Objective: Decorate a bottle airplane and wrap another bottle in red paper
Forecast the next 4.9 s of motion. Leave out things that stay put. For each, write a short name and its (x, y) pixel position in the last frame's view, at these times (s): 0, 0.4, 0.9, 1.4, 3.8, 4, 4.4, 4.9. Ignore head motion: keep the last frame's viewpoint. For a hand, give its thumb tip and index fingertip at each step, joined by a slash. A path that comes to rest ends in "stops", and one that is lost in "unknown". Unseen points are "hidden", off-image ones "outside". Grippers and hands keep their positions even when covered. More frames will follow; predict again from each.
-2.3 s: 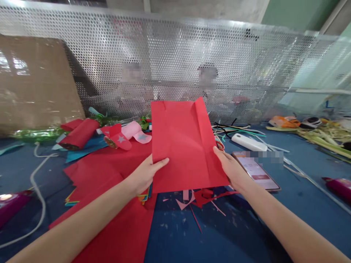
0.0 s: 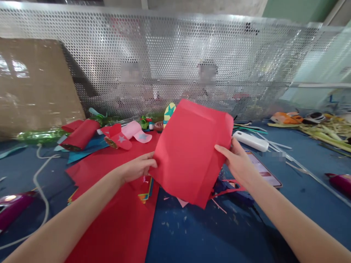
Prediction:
red paper sheet: (191, 152) (190, 147) (186, 144) (165, 131) (163, 130) (159, 128) (168, 132) (173, 138)
scissors with yellow and red handles: (220, 141) (220, 141) (220, 141) (220, 141) hidden (215, 144) (209, 148) (212, 162)
left hand: (161, 167)/(165, 156) (169, 163)/(172, 160) (167, 158)/(169, 155) (154, 146)/(154, 141) (151, 146)/(151, 143) (147, 144)/(146, 141) (155, 149)/(155, 144) (134, 134)/(158, 140)
right hand: (215, 144)/(217, 135) (209, 149)/(207, 142) (201, 159)/(198, 150) (217, 146)/(216, 144) unknown

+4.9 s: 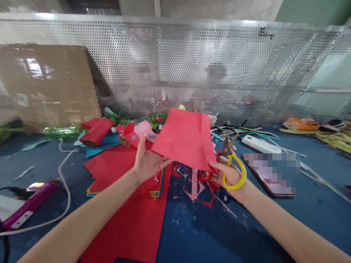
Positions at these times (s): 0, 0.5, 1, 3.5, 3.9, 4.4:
red paper sheet: (185, 139) (183, 157) (179, 145) (160, 133) (157, 132) (157, 133)
scissors with yellow and red handles: (229, 162) (221, 172) (223, 172) hidden (205, 191) (204, 192)
left hand: (149, 133)/(171, 140) (189, 174)/(193, 170) (187, 167)/(188, 162) (175, 158)/(178, 165) (175, 157)/(180, 167) (175, 157)/(183, 169)
right hand: (207, 162)/(209, 161) (199, 174)/(201, 172) (201, 170)/(206, 174) unknown

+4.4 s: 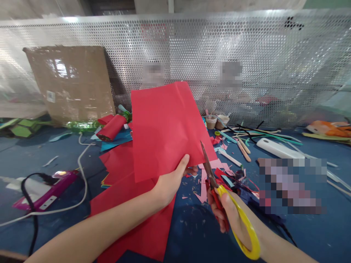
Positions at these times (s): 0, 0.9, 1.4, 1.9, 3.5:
red paper sheet: (168, 130) (167, 129) (172, 129) (173, 128) (178, 131)
scissors with yellow and red handles: (220, 196) (220, 196) (222, 192) (225, 192) (226, 191)
left hand: (187, 155)/(194, 169) (188, 156)/(195, 172) (191, 158)/(197, 173) (193, 162)/(192, 170) (195, 165)/(196, 178)
right hand: (217, 190)/(210, 207) (215, 189)/(212, 206) (219, 191)/(209, 205) (220, 192)/(208, 195) (219, 190)/(212, 201)

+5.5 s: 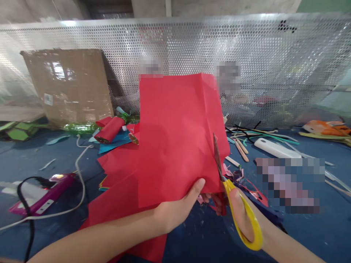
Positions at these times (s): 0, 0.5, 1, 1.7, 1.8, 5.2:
red paper sheet: hidden hidden (178, 152) (186, 148) (186, 150) (189, 141)
scissors with yellow and red handles: hidden (228, 188) (227, 186) (226, 183) (226, 182) (234, 179)

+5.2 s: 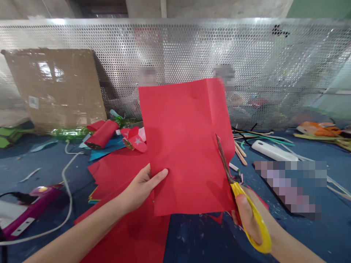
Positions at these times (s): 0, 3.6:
red paper sheet: (188, 148) (191, 167)
left hand: (168, 169)/(170, 161) (175, 175)/(178, 177)
right hand: (229, 191)/(229, 209) (238, 195)/(218, 195)

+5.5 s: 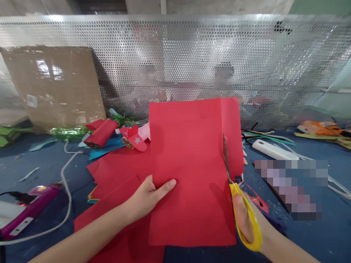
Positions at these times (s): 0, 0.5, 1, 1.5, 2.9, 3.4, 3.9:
red paper sheet: (193, 172) (191, 172) (191, 174) (196, 181) stops

